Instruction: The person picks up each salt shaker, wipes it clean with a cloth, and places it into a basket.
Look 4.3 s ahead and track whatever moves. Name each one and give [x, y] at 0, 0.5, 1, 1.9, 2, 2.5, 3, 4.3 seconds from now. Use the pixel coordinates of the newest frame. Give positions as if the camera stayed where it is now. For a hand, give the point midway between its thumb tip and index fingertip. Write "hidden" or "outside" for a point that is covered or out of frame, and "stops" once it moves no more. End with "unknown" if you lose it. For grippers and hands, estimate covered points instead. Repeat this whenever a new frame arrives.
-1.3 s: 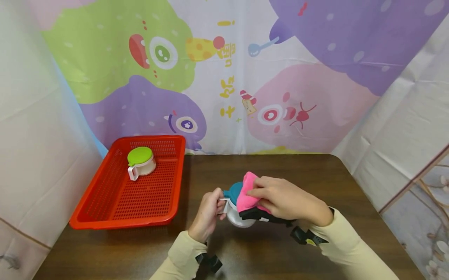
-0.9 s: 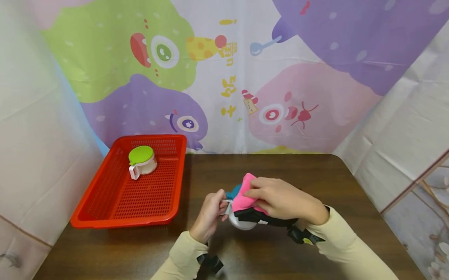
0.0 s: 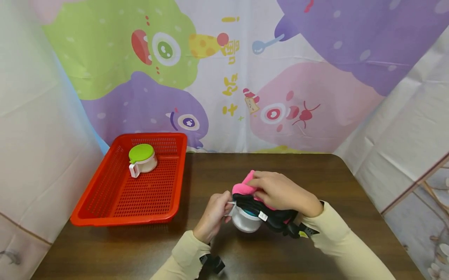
salt shaker with teal lid: [246, 215] [246, 212] [245, 208] [242, 205] [241, 205] [239, 207] [239, 210] [243, 220]
pink and black cloth: [258, 204] [264, 202] [270, 202] [267, 202] [266, 203] [258, 205] [257, 206] [261, 208]
right hand: [248, 191] [251, 188] [258, 188] [258, 195] [257, 195] [251, 199] [248, 199] [247, 195]

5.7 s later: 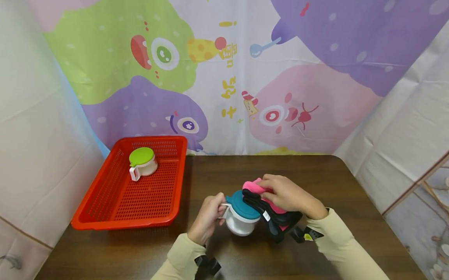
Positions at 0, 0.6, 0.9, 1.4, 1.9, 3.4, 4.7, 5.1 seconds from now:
salt shaker with teal lid: [243, 212] [240, 210] [238, 209] [237, 208] [237, 209] [238, 223] [243, 218] [243, 215]
pink and black cloth: [270, 208] [269, 207] [267, 207] [263, 208] [259, 208] [257, 210] [266, 209] [270, 207]
right hand: [256, 193] [256, 196] [256, 198] [253, 199] [249, 201] [242, 199] [249, 190] [253, 188]

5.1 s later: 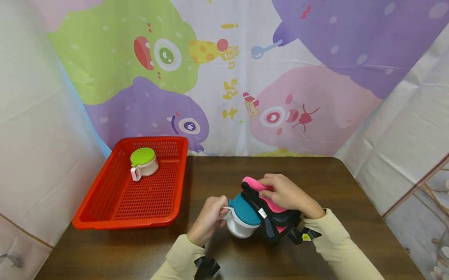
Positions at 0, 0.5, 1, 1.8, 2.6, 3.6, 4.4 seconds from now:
salt shaker with teal lid: [243, 215] [240, 210] [235, 205] [230, 198] [225, 192] [206, 179] [187, 165]
pink and black cloth: [270, 208] [274, 208] [274, 208] [278, 211] [284, 213] [287, 215] [288, 215]
left hand: [222, 204] [217, 200] [213, 197] [206, 192] [199, 189] [181, 178] [162, 166]
right hand: [253, 189] [258, 190] [260, 193] [265, 197] [270, 198] [274, 200] [274, 201]

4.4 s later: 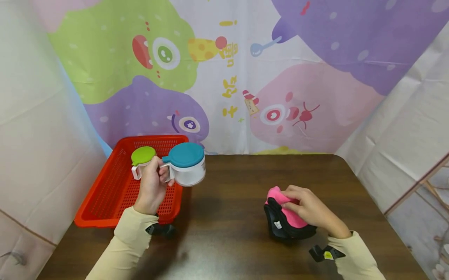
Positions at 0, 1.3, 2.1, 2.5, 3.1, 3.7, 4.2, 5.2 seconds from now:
salt shaker with teal lid: [187, 164] [160, 151] [157, 151] [161, 152] [165, 155] [167, 158] [169, 159] [169, 161]
left hand: [162, 165] [139, 153] [141, 152] [145, 152] [151, 153] [155, 154] [159, 154] [164, 162]

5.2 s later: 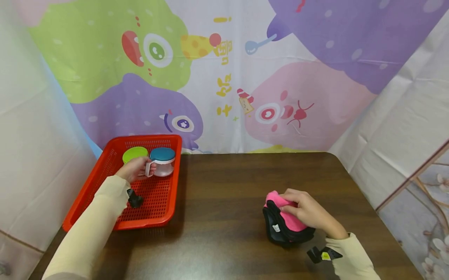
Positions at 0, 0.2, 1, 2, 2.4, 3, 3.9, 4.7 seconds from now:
left hand: [157, 162] [157, 164] [153, 165] [151, 170] stops
right hand: [273, 202] [273, 202] [276, 202] [281, 198] [279, 196] [275, 199] [275, 206] [277, 202]

